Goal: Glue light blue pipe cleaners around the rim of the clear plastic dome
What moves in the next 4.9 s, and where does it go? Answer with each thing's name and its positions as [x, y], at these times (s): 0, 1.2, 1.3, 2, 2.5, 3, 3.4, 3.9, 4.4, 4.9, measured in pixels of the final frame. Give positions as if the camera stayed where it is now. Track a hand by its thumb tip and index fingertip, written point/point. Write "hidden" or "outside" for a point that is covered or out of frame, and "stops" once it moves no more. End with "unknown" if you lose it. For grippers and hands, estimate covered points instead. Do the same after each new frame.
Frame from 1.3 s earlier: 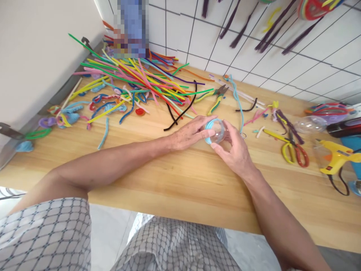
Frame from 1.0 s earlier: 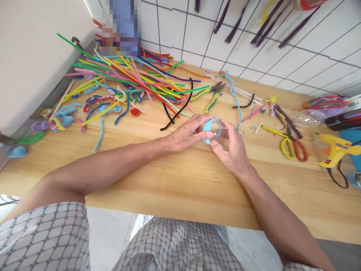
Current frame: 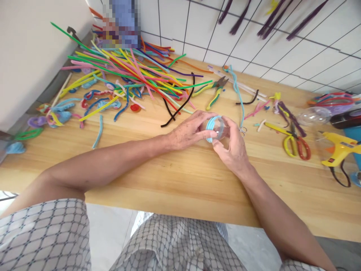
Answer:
left hand: [217, 137]/[220, 118] [217, 139]/[220, 118] [216, 136]/[219, 116] [216, 143]/[218, 112] [212, 145]/[221, 115] [211, 146]/[223, 117] [212, 147]/[222, 118] [212, 146]/[223, 118] [211, 146]/[223, 118] [215, 145]/[220, 114]
right hand: [212, 140]/[219, 117] [214, 143]/[220, 117] [214, 143]/[220, 117] [214, 139]/[221, 117] [213, 140]/[221, 117] [215, 142]/[222, 116] [214, 143]/[221, 116] [215, 142]/[221, 116] [214, 143]/[221, 116] [222, 139]/[222, 118]

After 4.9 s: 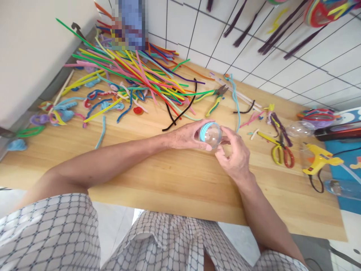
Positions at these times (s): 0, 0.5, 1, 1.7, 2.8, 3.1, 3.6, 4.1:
left hand: [212, 152]/[219, 123] [212, 143]/[217, 124] [211, 147]/[217, 123] [208, 148]/[214, 119] [208, 140]/[215, 124] [208, 141]/[215, 121] [208, 145]/[215, 121] [207, 140]/[205, 120]
right hand: [219, 146]/[220, 128] [239, 131]/[240, 130] [230, 135]/[226, 129] [241, 135]/[230, 139] [211, 143]/[218, 126] [222, 140]/[226, 129] [222, 135]/[222, 131] [223, 132]/[216, 128]

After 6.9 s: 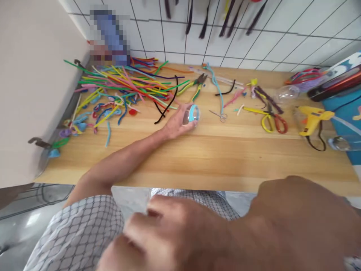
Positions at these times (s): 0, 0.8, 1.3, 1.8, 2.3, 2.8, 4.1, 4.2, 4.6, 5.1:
clear plastic dome with light blue pipe cleaner rim: [192, 114] [197, 113] [198, 115] [200, 115] [202, 116] [202, 116] [201, 116] [201, 116] [201, 117] [201, 122]
left hand: [199, 124]/[197, 106] [201, 122]/[200, 104] [201, 126]/[200, 102] [200, 125]/[201, 101] [200, 127]/[204, 103] [199, 127]/[203, 103] [203, 130]/[204, 103] [202, 130]/[204, 104] [202, 130]/[205, 105] [200, 132]/[205, 111]
right hand: [121, 248]/[126, 255] [201, 124]/[205, 111] [202, 124]/[206, 111] [203, 124]/[207, 112] [205, 125]/[209, 116] [204, 126]/[209, 115] [202, 125]/[209, 115] [202, 125]/[209, 115] [204, 125]/[209, 116] [207, 121]/[211, 116]

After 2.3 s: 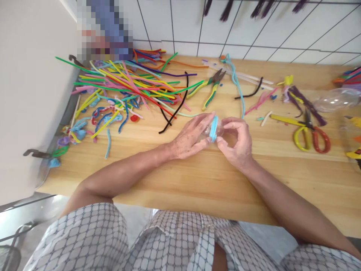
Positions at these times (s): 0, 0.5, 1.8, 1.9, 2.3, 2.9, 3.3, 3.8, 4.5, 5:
clear plastic dome with light blue pipe cleaner rim: [213, 128] [214, 128] [212, 128] [212, 128] [212, 129] [211, 135] stops
left hand: [210, 143]/[217, 113] [209, 143]/[216, 113] [213, 144]/[217, 113] [213, 144]/[217, 114] [212, 144]/[218, 116] [210, 146]/[218, 123] [211, 147]/[219, 123] stops

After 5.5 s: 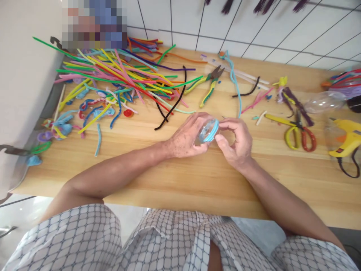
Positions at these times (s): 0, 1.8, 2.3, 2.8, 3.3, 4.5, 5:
yellow hot glue gun: [349, 135] hidden [263, 132] [253, 137] [250, 136] [249, 132] [248, 133]
left hand: [207, 144]/[216, 120] [208, 139]/[213, 111] [210, 139]/[213, 110] [209, 138]/[214, 111] [209, 139]/[214, 113] stops

